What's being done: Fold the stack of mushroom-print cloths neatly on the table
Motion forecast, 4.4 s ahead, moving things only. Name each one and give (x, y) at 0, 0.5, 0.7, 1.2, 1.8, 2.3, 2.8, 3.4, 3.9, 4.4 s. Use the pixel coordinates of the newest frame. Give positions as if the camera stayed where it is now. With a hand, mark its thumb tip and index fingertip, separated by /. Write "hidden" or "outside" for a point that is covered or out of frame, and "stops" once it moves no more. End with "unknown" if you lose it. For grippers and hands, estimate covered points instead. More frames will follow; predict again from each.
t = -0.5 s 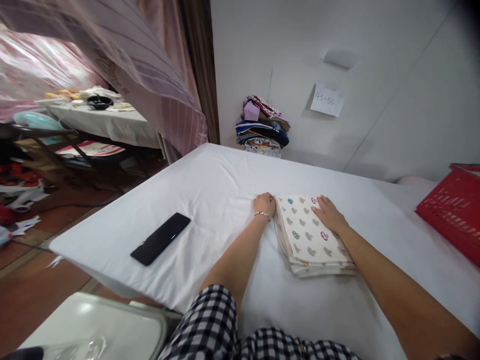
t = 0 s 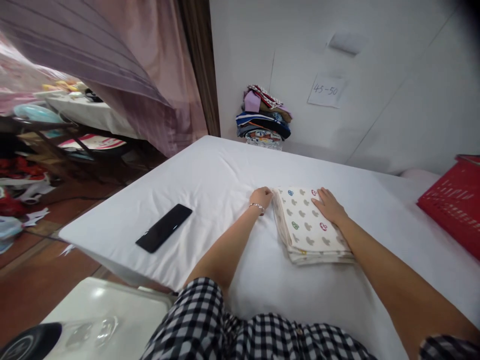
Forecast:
left hand: (271, 195)/(272, 196) (280, 218)/(279, 220) (280, 216)/(280, 215) (284, 213)/(279, 214) (279, 213)/(280, 219) (279, 212)/(279, 219) (278, 211)/(278, 213) (278, 201)/(279, 205) unknown
right hand: (314, 200)/(317, 191) (294, 206)/(293, 204) (281, 219)/(286, 217) (291, 217)/(287, 214) (288, 222)/(287, 217) (291, 221)/(286, 216) (291, 221)/(285, 214) (286, 218)/(285, 214) (286, 216)/(284, 218) (283, 220)/(282, 217)

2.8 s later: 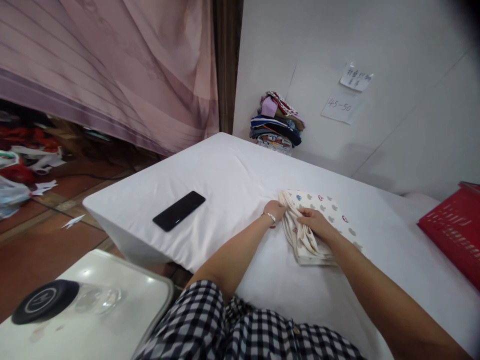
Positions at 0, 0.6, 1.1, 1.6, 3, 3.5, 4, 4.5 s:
right hand: (298, 220)/(292, 214) (294, 217)/(292, 214) (294, 215)/(291, 217) (290, 219)/(289, 216) (291, 226)/(287, 230) (326, 223)/(320, 217) (344, 223)/(339, 218) (343, 229)/(343, 227)

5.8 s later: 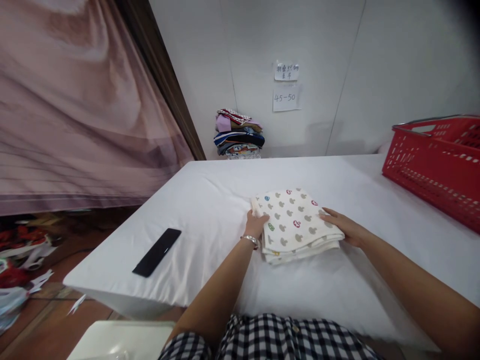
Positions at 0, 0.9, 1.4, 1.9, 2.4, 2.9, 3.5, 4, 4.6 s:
stack of folded mushroom-print cloths: (295, 222) (257, 206) (259, 203) (259, 205) stops
left hand: (268, 215)/(251, 209) (234, 195)/(232, 190) (275, 234)/(276, 217) (262, 224)/(273, 219) (264, 230)/(274, 222) (259, 231)/(267, 216) (238, 226)/(246, 213) (228, 211)/(226, 213) (226, 215)/(228, 204)
right hand: (319, 213)/(320, 207) (277, 216)/(292, 210) (278, 222)/(273, 225) (278, 230)/(272, 223) (278, 226)/(274, 223) (275, 227)/(282, 216) (282, 225)/(287, 209) (277, 235)/(274, 233) (278, 236)/(273, 235)

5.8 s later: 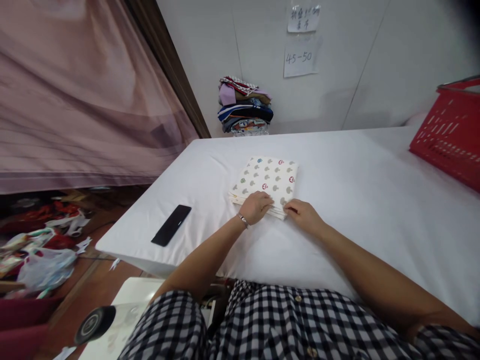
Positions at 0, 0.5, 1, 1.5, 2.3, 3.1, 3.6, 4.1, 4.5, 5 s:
left hand: (272, 205)/(274, 205) (269, 206)/(271, 208) (268, 208)/(269, 209) (274, 218)/(277, 205) (277, 212)/(279, 210) (279, 217)/(285, 204) (280, 215)/(285, 206) (282, 211)/(287, 206) (283, 212)/(289, 205) (239, 183)/(239, 184)
right hand: (286, 210)/(284, 213) (286, 211)/(285, 215) (283, 215)/(283, 218) (282, 216)/(280, 216) (287, 202)/(291, 205) (288, 183)/(294, 178) (299, 168)/(295, 165) (301, 168)/(297, 166) (269, 185)/(266, 174) (267, 196)/(266, 184)

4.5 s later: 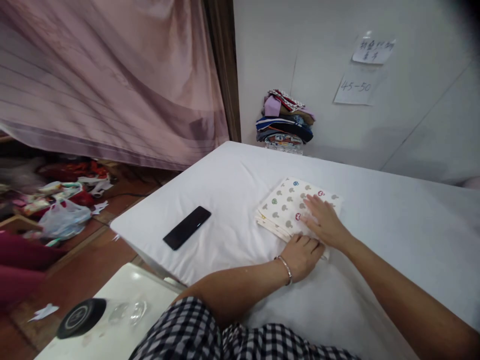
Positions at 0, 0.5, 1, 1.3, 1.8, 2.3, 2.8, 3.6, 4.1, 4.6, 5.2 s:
stack of folded mushroom-print cloths: (299, 212) (299, 212) (299, 212) (299, 212) (299, 212) (299, 212) (299, 212) (300, 215) (301, 215) (350, 233) (362, 231)
left hand: (316, 254)/(324, 248) (272, 204)/(270, 203) (265, 206)/(260, 210) (263, 206)/(259, 210) (280, 215)/(283, 202) (288, 224)/(279, 204) (290, 229)/(279, 204) (288, 229)/(279, 204) (289, 227)/(279, 204) (306, 237)/(305, 233) (319, 230)/(311, 224)
right hand: (306, 216)/(303, 201) (298, 227)/(297, 211) (295, 228)/(291, 214) (285, 243)/(280, 223) (286, 242)/(277, 226) (293, 196)/(291, 190) (298, 192)/(299, 185) (327, 216)/(342, 208) (323, 226)/(331, 215) (385, 238)/(388, 226) (401, 234)/(402, 221)

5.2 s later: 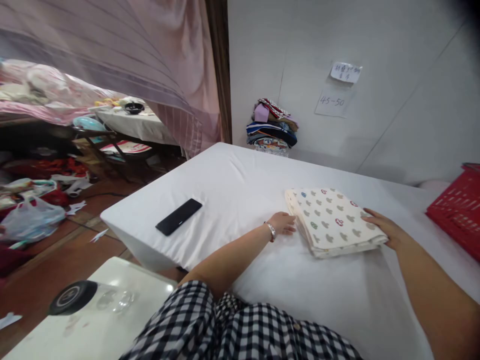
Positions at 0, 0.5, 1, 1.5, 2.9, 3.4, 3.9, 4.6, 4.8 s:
left hand: (296, 217)/(290, 215) (297, 227)/(296, 226) (297, 224)/(298, 224) (299, 220)/(300, 219) (295, 201)/(297, 204) (297, 202)/(300, 205) (293, 200)/(292, 199) (290, 200)/(291, 201) (294, 197)/(293, 205)
right hand: (359, 219)/(361, 210) (311, 214)/(308, 204) (303, 222)/(301, 208) (315, 226)/(308, 212) (311, 226)/(304, 214) (310, 226)/(306, 210) (312, 225)/(306, 212) (310, 232)/(303, 215) (311, 231)/(306, 214)

